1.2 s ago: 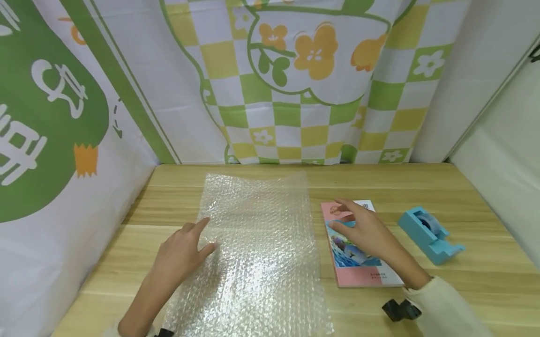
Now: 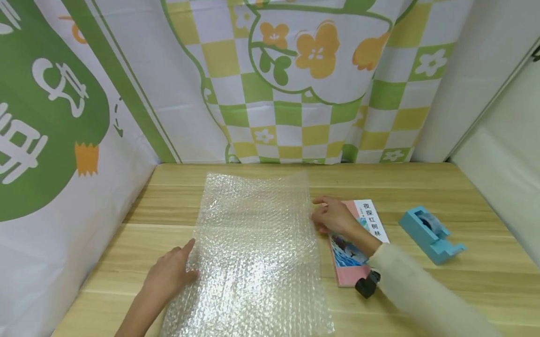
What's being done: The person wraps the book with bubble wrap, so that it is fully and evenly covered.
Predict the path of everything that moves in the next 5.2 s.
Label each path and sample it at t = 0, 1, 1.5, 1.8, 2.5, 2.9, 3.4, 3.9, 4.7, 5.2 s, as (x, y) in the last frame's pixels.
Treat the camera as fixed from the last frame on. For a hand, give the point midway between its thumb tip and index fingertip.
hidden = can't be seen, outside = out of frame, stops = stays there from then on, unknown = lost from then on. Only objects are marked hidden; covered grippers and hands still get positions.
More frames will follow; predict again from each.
clear bubble wrap sheet: (254, 254) (251, 248) (250, 245) (248, 243) (246, 241) (249, 240) (246, 241) stops
left hand: (200, 257) (199, 247) (197, 240) (197, 236) (195, 228) (196, 227) (194, 224) (194, 223) (238, 223) (264, 219)
right hand: (316, 208) (315, 221) (313, 228) (312, 232) (309, 237) (308, 238) (305, 242) (304, 241) (326, 229) (347, 226)

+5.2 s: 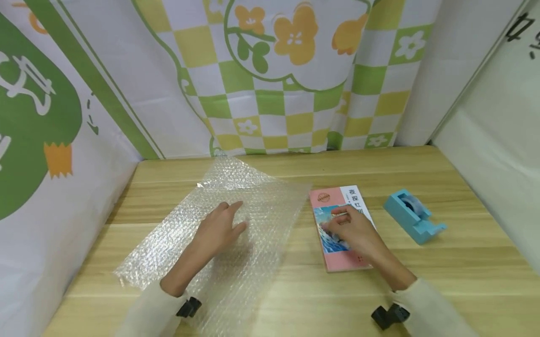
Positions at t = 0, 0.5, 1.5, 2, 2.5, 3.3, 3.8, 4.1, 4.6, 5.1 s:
left hand: (249, 212) (267, 211) (294, 213) (304, 215) (323, 226) (327, 229) (325, 231) (329, 238) (328, 236) (335, 234)
right hand: (331, 217) (342, 213) (362, 210) (366, 212) (367, 212) (366, 216) (364, 219) stops

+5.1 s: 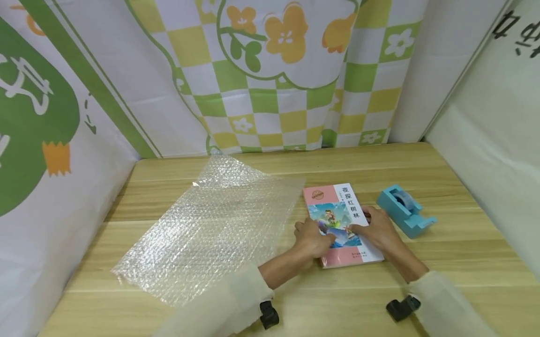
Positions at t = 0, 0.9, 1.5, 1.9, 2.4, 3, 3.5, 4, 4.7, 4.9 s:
pink and white illustrated book: (339, 224) (341, 221) (348, 219) (347, 218) (348, 214) (336, 207) (317, 206) (305, 204) (280, 203) (273, 202)
left hand: (328, 230) (325, 223) (330, 220) (327, 219) (324, 214) (312, 208) (293, 205) (281, 203) (257, 205) (251, 204)
right hand: (358, 216) (359, 216) (366, 212) (367, 213) (369, 208) (360, 201) (344, 199) (333, 198) (309, 197) (303, 197)

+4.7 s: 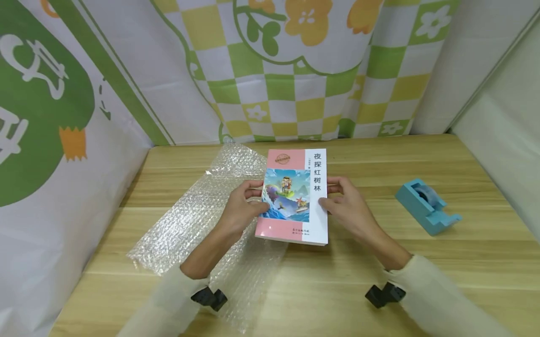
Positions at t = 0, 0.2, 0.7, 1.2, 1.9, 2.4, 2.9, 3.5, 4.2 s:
pink and white illustrated book: (294, 195) (288, 193) (278, 195) (269, 195) (251, 199) (245, 204) (240, 204) (234, 205) (232, 209)
left hand: (271, 195) (265, 195) (256, 196) (247, 195) (232, 202) (224, 205) (222, 206) (216, 206) (214, 210)
right hand: (325, 189) (318, 189) (309, 190) (298, 191) (280, 194) (272, 198) (267, 199) (260, 201) (258, 205)

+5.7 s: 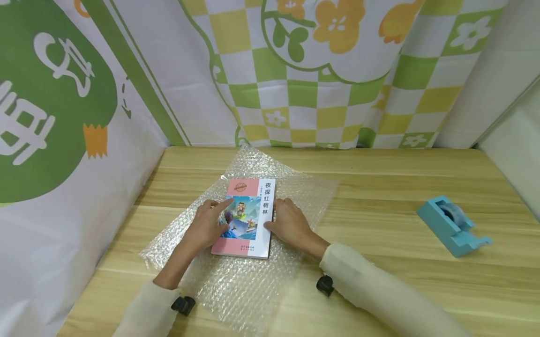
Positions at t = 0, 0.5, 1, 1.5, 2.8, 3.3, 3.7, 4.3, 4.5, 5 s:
left hand: (234, 212) (238, 215) (238, 215) (237, 215) (237, 216) (237, 215) (234, 213) (237, 207) (237, 202) (238, 206)
right hand: (272, 216) (271, 213) (259, 250) (256, 307) (257, 269) (254, 241) (257, 231) (261, 223) stops

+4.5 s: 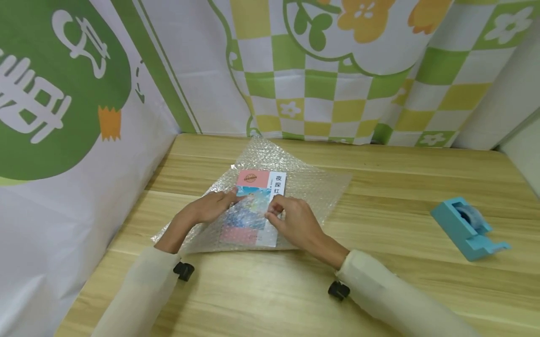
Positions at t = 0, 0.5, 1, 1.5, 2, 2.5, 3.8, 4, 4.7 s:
left hand: (247, 192) (248, 197) (249, 203) (252, 207) (252, 214) (252, 215) (253, 220) stops
right hand: (272, 214) (273, 213) (272, 213) (273, 212) (274, 212) (277, 198) (277, 150) stops

